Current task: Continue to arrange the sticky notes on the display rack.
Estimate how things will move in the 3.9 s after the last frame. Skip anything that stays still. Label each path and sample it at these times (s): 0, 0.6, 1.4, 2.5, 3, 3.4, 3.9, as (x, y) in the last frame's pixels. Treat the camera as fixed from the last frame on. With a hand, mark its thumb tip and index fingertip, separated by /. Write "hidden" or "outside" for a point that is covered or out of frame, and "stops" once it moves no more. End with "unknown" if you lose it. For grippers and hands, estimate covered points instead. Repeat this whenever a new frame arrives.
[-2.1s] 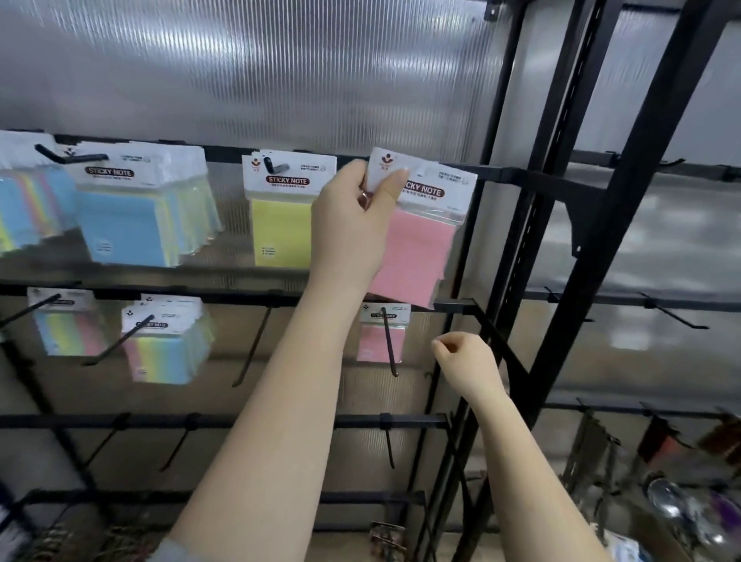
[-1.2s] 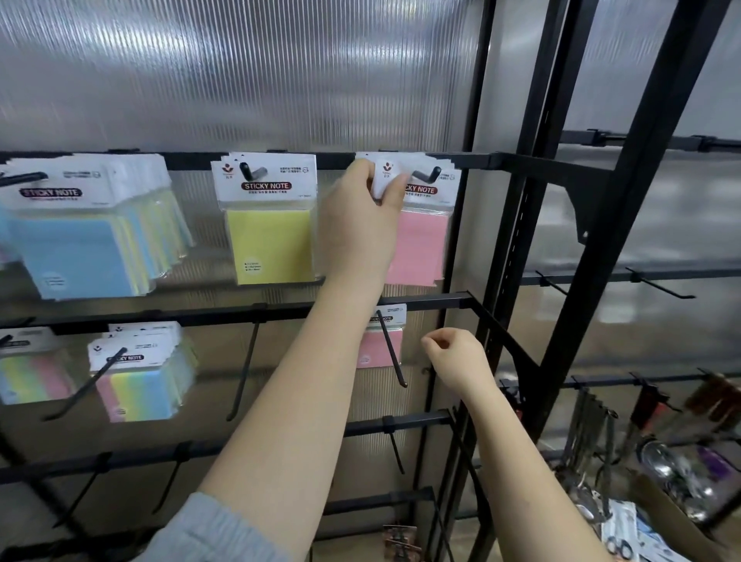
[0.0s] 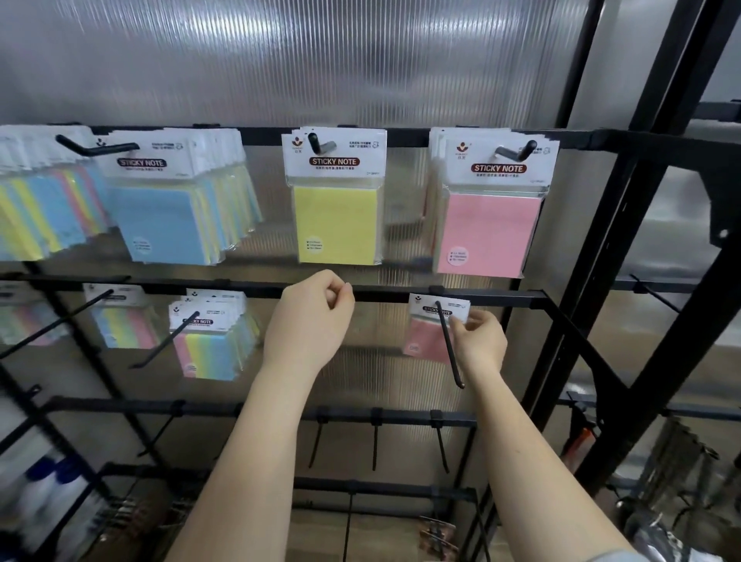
pink sticky note pack: (434, 329) (442, 352) (501, 420) (584, 394) (614, 422) (605, 453) (552, 295)
blue sticky note pack: hidden hidden (451, 337) (442, 359) (447, 420) (410, 455) (323, 407)
left hand: (345, 281)/(344, 304) (333, 295)/(336, 317) (383, 314)/(388, 326) (418, 314)/(422, 334) (420, 353)/(423, 380) (387, 359)/(385, 396) (294, 303)/(299, 339)
right hand: (456, 313)/(469, 311) (462, 322)/(452, 345) (494, 354)/(488, 383) (588, 327)/(571, 359) (639, 354)/(620, 383) (675, 393)/(633, 434) (593, 228)/(578, 276)

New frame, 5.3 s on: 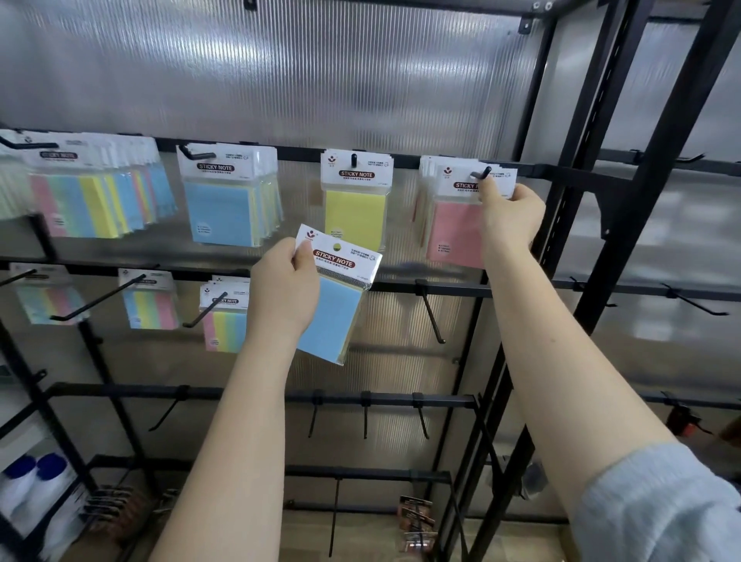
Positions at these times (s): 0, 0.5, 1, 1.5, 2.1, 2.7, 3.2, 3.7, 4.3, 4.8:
blue sticky note pack: (332, 295) (297, 299) (179, 272) (175, 199) (209, 197) stops
multicolor striped sticky note pack: (226, 317) (226, 317) (226, 317) (226, 317) (226, 317) (226, 317) (224, 317) (216, 326) (221, 344) (234, 340)
left hand: (297, 236)/(300, 266) (256, 240)/(263, 277) (155, 215)/(129, 259) (148, 143)/(120, 182) (183, 152)/(161, 186) (159, 172)/(157, 188) (124, 224)/(124, 241) (87, 235)/(88, 252) (106, 250)/(107, 266) (192, 294)/(199, 294)
right hand: (484, 172)/(481, 185) (468, 213)/(487, 210) (354, 307)/(388, 294) (285, 317)/(308, 294) (270, 294)/(283, 280) (256, 297)/(266, 304) (236, 322)/(228, 321) (225, 309)/(221, 316) (229, 306)/(232, 333) (229, 281)/(247, 316)

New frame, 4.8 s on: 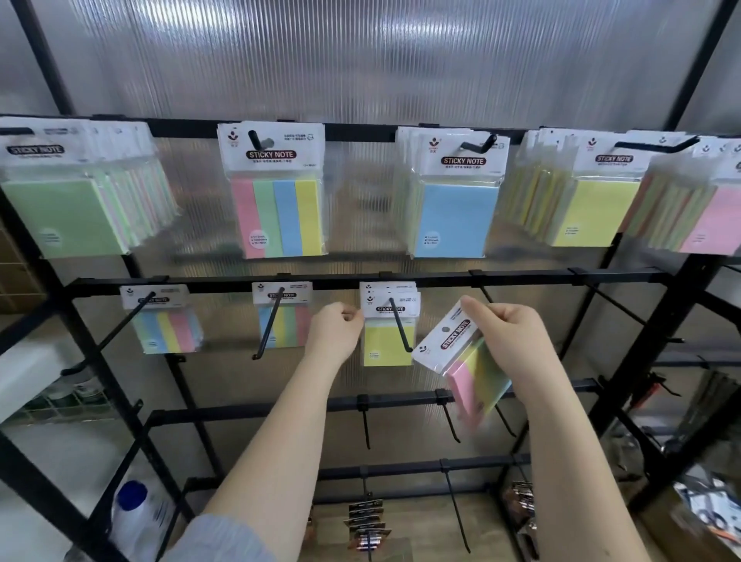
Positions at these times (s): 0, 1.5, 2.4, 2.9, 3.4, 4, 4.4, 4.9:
multicolor striped sticky note pack: (467, 363) (526, 377) (483, 336) (393, 277) (269, 195) (261, 198) (279, 196) (277, 197)
yellow sticky note pack: (389, 329) (393, 370) (315, 353) (206, 317) (127, 293) (96, 287) (117, 277) (183, 279)
left hand: (360, 307)/(355, 306) (369, 328)/(374, 352) (287, 299)/(293, 331) (155, 261)/(178, 294) (67, 235)/(95, 269) (32, 231)/(63, 265) (53, 219)/(93, 252) (142, 219)/(150, 264)
right hand: (463, 295)/(470, 332) (548, 307)/(530, 343) (514, 275)/(492, 313) (412, 230)/(393, 243) (280, 132)/(268, 166) (279, 138)/(282, 187) (291, 135)/(311, 147) (384, 243)/(373, 251)

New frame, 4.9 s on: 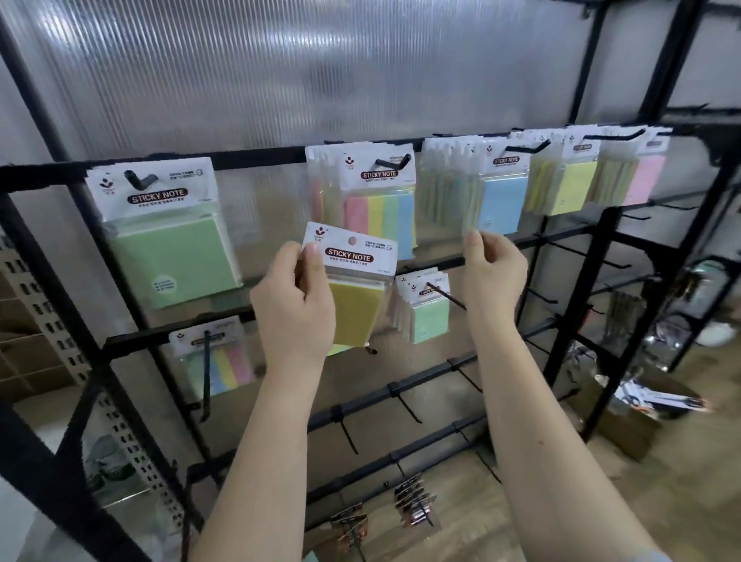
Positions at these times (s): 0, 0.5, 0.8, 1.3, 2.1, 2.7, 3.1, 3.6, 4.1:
yellow sticky note pack: (352, 287) (498, 276) (610, 257) (653, 224) (618, 170) (599, 176) (589, 172) (579, 172) (579, 172)
left hand: (308, 242)/(313, 282) (484, 228)/(482, 251) (608, 214)/(604, 237) (659, 181)/(654, 220) (625, 131)/(615, 158) (599, 141)/(601, 170) (593, 138)/(598, 159) (581, 183)/(581, 182) (534, 236)/(537, 235)
right hand: (475, 229)/(464, 238) (610, 309)/(598, 296) (677, 295)/(665, 281) (676, 285)/(665, 272) (612, 246)/(604, 237) (604, 251)/(591, 241) (604, 252)/(590, 241) (616, 255)/(598, 245) (592, 266)/(570, 261)

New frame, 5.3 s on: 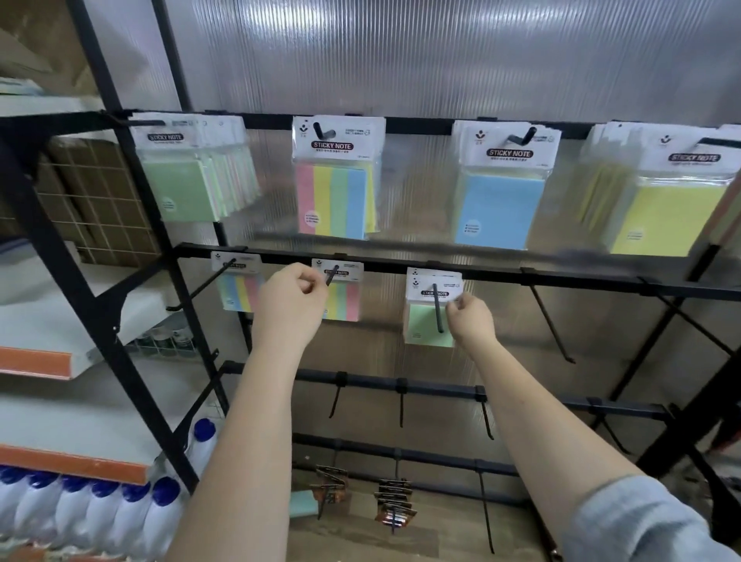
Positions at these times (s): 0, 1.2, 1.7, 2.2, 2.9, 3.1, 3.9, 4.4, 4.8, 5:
green sticky note pack: (432, 309) (468, 374) (544, 362) (577, 366) (589, 401) (597, 416) (435, 331) (212, 266) (68, 173) (66, 158)
pink sticky note pack: hidden (434, 307) (434, 307) (443, 314) (435, 367) (431, 379) (242, 370) (48, 338) outside (3, 266)
left hand: (316, 278)/(327, 278) (381, 283)/(395, 293) (418, 302)/(422, 302) (428, 299)/(429, 309) (411, 316)/(420, 345) (409, 320)/(408, 355) (188, 309)/(216, 336) outside/(25, 308) outside outside/(3, 247)
right hand: (456, 304)/(451, 313) (483, 318)/(486, 353) (574, 305)/(566, 339) (612, 314)/(603, 348) (637, 345)/(616, 376) (662, 361)/(630, 391) (462, 274)/(449, 309) (235, 208)/(259, 260) (139, 126)/(127, 167) (122, 115)/(113, 136)

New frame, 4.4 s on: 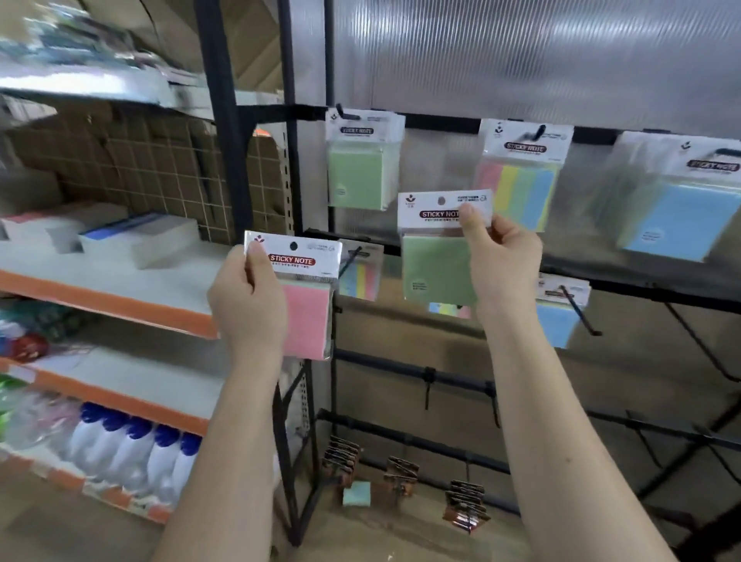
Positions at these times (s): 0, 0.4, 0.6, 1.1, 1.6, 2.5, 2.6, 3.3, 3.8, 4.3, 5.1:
green sticky note pack: (441, 247) (331, 153) (316, 141) (325, 152) (343, 155) (348, 156) (348, 156) hidden hidden hidden hidden
pink sticky note pack: (298, 295) (237, 244) (247, 232) (262, 212) (270, 220) (350, 269) (384, 277) outside outside outside outside
left hand: (249, 240)/(270, 269) (208, 191)/(225, 227) (218, 182)/(232, 216) (245, 171)/(249, 200) (251, 178)/(258, 206) (343, 214)/(351, 240) (378, 222)/(373, 256) outside outside outside outside
right hand: (463, 197)/(461, 247) (377, 120)/(377, 155) (355, 109)/(349, 127) (357, 118)/(353, 134) (369, 110)/(382, 121) (520, 302)/(537, 285) (555, 326)/(576, 311) outside outside outside outside

